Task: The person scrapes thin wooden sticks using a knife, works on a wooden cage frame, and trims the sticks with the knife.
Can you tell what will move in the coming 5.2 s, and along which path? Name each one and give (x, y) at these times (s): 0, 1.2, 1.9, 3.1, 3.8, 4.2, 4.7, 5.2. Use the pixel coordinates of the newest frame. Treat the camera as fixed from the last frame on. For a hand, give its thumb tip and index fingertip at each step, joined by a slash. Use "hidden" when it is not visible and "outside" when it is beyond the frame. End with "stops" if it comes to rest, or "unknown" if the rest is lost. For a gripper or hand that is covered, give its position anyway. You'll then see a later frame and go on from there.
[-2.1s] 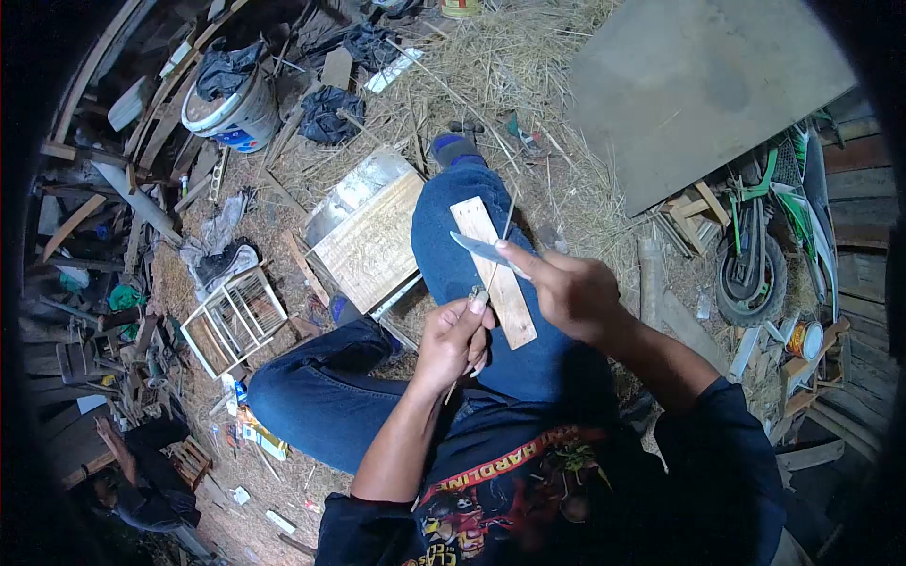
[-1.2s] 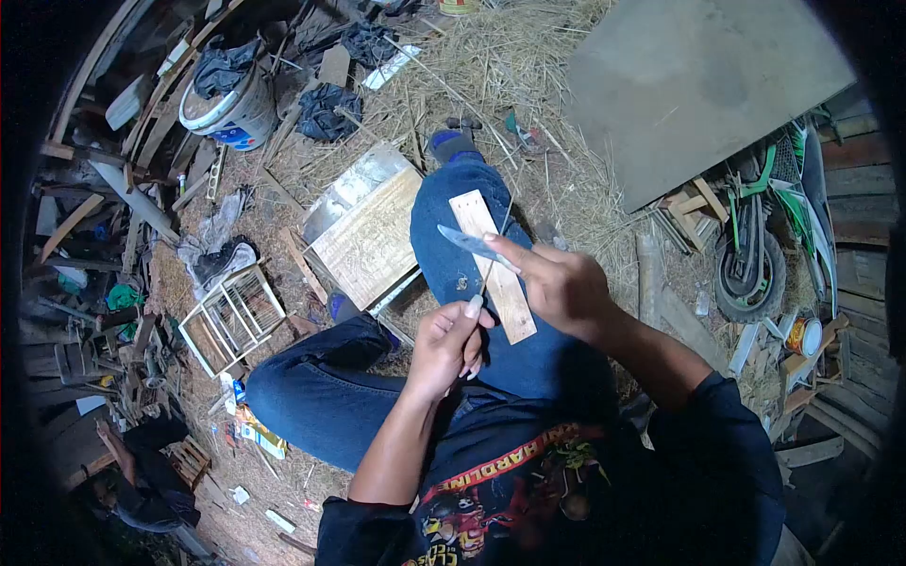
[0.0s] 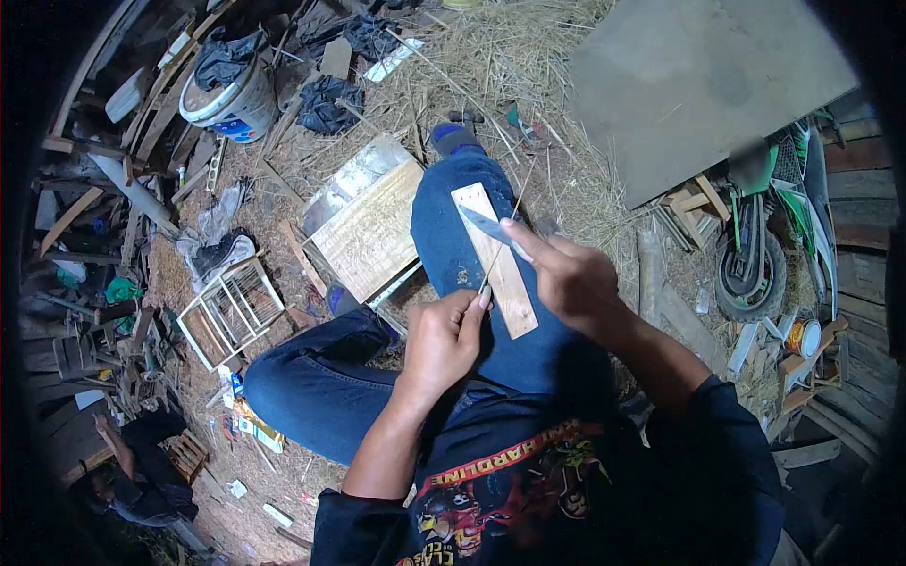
knife with dark handle: (511, 239) (511, 254) (499, 268) (515, 251) (511, 257) (501, 283) (509, 263) (510, 257)
right hand: (545, 260)/(510, 224) (546, 269)/(513, 239) (539, 285)/(503, 255) (541, 276)/(508, 240) (548, 277)/(513, 245) (535, 294)/(504, 262) (548, 269)/(516, 237) (534, 268)/(507, 241)

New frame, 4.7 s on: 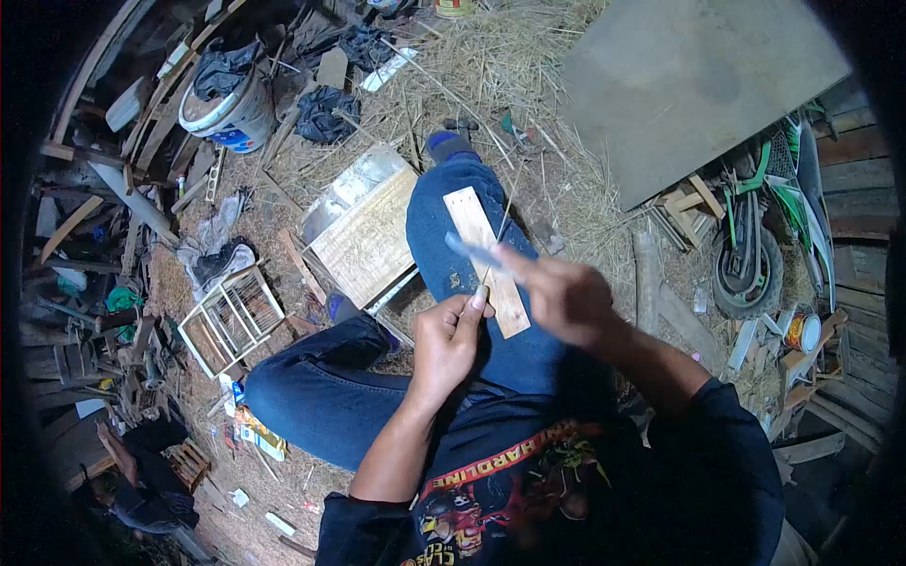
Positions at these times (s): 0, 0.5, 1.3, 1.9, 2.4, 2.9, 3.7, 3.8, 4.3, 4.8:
knife with dark handle: (503, 263) (503, 257) (497, 239) (500, 226) (491, 247) (481, 262) (492, 246) (498, 234) (485, 254) (485, 270)
thin wooden stick: (487, 272) (473, 277) (473, 279) (472, 281) (467, 279) (462, 299) stops
left hand: (478, 295)/(484, 316) (462, 295)/(482, 312) (466, 313)/(481, 326) (466, 313)/(467, 318) (459, 314)/(460, 324) (454, 332)/(459, 341) (445, 327)/(460, 348) (444, 327)/(459, 349) (444, 325)/(458, 345) (451, 318)/(463, 337)
right hand: (541, 268)/(508, 237) (527, 267)/(500, 241) (527, 250)/(494, 231) (534, 245)/(498, 220) (527, 256)/(496, 231) (520, 267)/(482, 247) (529, 256)/(493, 231) (527, 251)/(493, 225) (523, 265)/(488, 237) (527, 278)/(484, 255)

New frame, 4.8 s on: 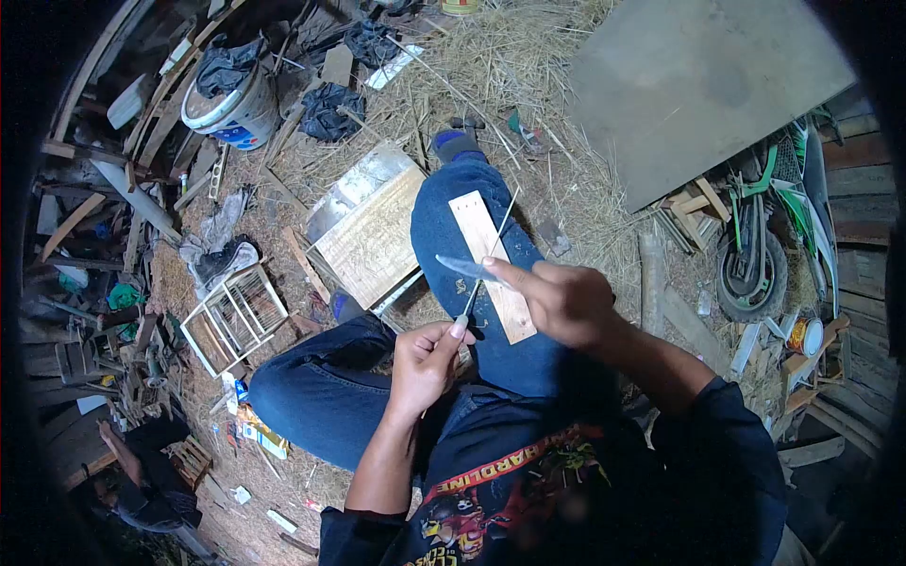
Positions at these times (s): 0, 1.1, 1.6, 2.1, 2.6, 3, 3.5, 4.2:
knife with dark handle: (495, 276) (495, 280) (527, 288) (545, 220) (568, 211) (631, 172) (649, 192) (590, 306)
thin wooden stick: (471, 297) (480, 276) (465, 269) (496, 264) (532, 255) (566, 229) (570, 226) (438, 264)
left hand: (460, 323)/(473, 342) (469, 304)/(484, 322) (464, 306)/(477, 311) (496, 321)/(502, 319) (517, 304)/(524, 310) (492, 344)/(499, 347) (419, 314)/(426, 307) (429, 258)/(462, 248)
right hand: (537, 284)/(495, 261) (535, 287)/(491, 265) (512, 315)/(519, 263) (513, 240)/(501, 228) (525, 222)/(535, 235) (598, 146)/(607, 170) (621, 157)/(629, 185) (584, 242)/(580, 254)

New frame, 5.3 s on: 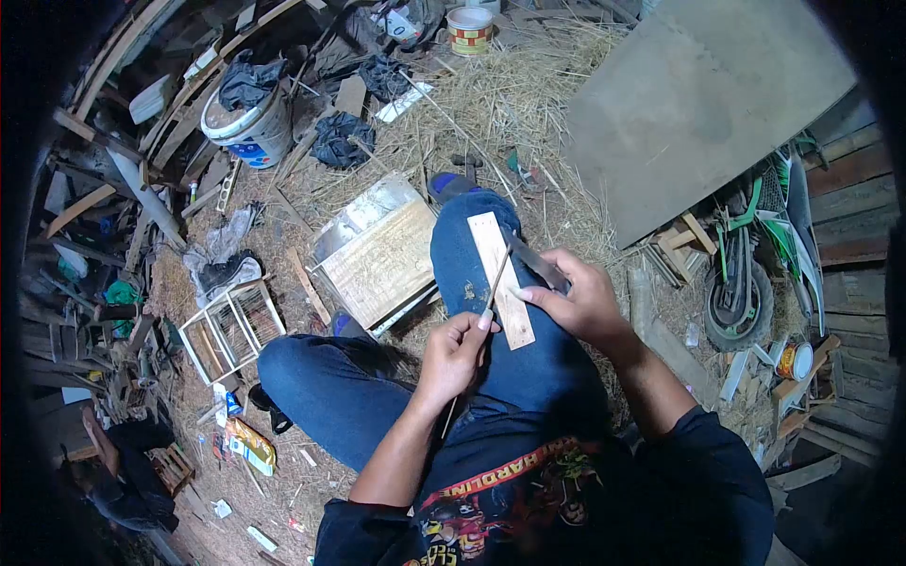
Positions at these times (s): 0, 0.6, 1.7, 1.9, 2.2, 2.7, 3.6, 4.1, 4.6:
knife with dark handle: (549, 275) (512, 298) (375, 267) (354, 292) (349, 281) (280, 290) (253, 318) (202, 303) (206, 231)
thin wooden stick: (478, 328) (449, 318) (361, 311) (354, 316) hidden hidden hidden hidden hidden
small flat wooden plank: (501, 280) (499, 277) (367, 293) stops
wooden cage frame: (234, 331) (234, 331) (234, 331) (234, 331) (234, 331) (234, 331) (229, 332) (203, 338) (186, 277)
left hand: (487, 316)/(497, 334) (451, 308)/(466, 322) (352, 304)/(359, 306) (362, 296)/(368, 300) (345, 299)/(346, 296) (240, 320)/(243, 327) (218, 337)/(222, 345) (186, 339)/(194, 350) (171, 293)/(175, 294)
right hand: (535, 289)/(540, 270) (494, 309)/(514, 263) (368, 282)/(374, 274) (356, 292)/(342, 286) (352, 286)/(348, 285) (282, 298)/(288, 293) (235, 327)/(240, 326) (194, 324)/(201, 321) (196, 263)/(204, 256)

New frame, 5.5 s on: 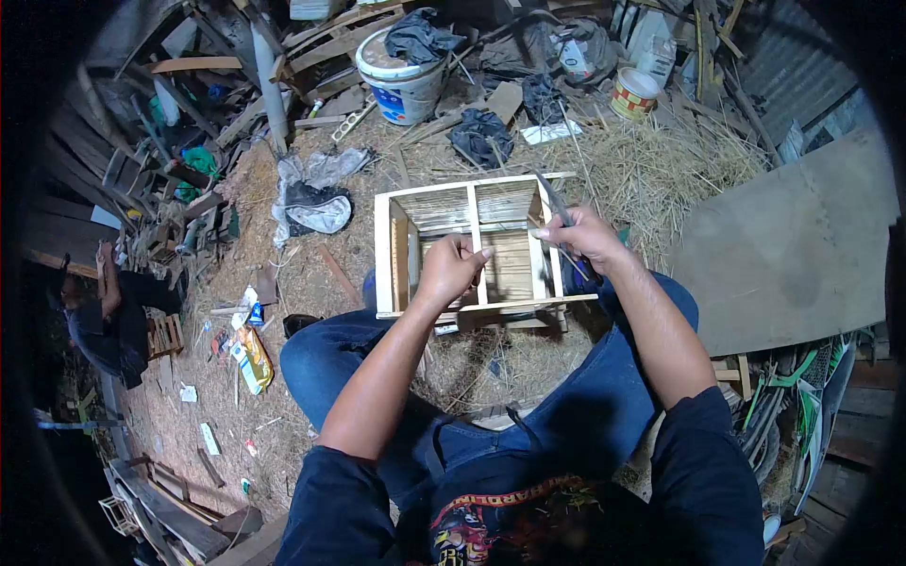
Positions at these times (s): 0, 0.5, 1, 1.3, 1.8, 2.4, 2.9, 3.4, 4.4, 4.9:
knife with dark handle: (568, 224) (549, 231) (532, 235) (519, 238) (575, 217) (580, 221) (582, 223) (583, 222) (583, 221) (590, 211)
thin wooden stick: (474, 265) (487, 241) (468, 248) (463, 249) (488, 240) (495, 243) (487, 243) (484, 241) (485, 243) (484, 235)
left hand: (492, 252)/(475, 262) (494, 251)/(477, 256) (430, 264)/(422, 255) (414, 262)/(414, 258) (414, 262)/(417, 254) (417, 258)/(414, 251) (415, 259)/(405, 252) (407, 263)/(398, 255) (413, 261)/(406, 253) (400, 256)/(397, 251)
right hand: (540, 235)/(547, 235) (548, 238)/(550, 236) (544, 236)/(537, 234) (533, 241)/(527, 238) (571, 230)/(576, 222) (573, 232)/(576, 227) (566, 236)/(575, 233) (571, 237)/(581, 236) (568, 237)/(579, 234) (571, 227)/(581, 231)

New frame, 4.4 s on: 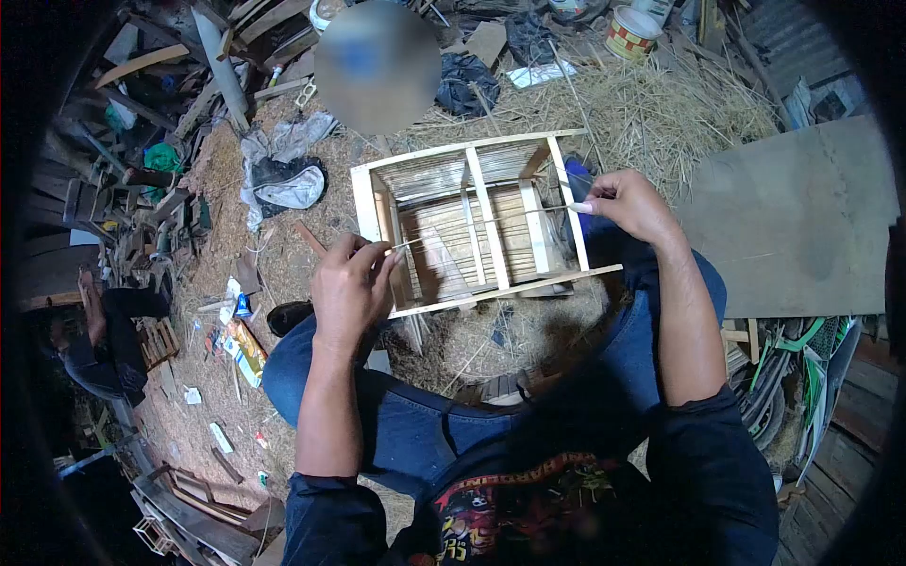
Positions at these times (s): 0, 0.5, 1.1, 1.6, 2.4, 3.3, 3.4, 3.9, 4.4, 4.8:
knife with dark handle: (599, 188) (610, 180) (526, 210) (472, 95) (433, 128) (429, 136) (451, 90) (439, 110) (425, 133) (426, 130)
thin wooden stick: (481, 224) (480, 217) (453, 214) (438, 123) (443, 112) (439, 115) (436, 117) (438, 117) (435, 117) (430, 115)
left hand: (395, 257)/(384, 248) (377, 253)/(373, 248) (417, 194)/(430, 173) (428, 157)/(450, 146) (432, 164)/(443, 135) (422, 163)/(432, 136) (424, 161)/(432, 135) (422, 163)/(434, 133) (414, 163)/(429, 134) (414, 166)/(425, 134)
right hand: (581, 208)/(593, 203) (587, 200)/(599, 203) (488, 228)/(501, 235) (492, 103)/(467, 71) (495, 125)/(435, 97) (483, 142)/(426, 111) (495, 121)/(437, 81) (483, 129)/(431, 93) (475, 132)/(424, 104) (480, 138)/(424, 104)

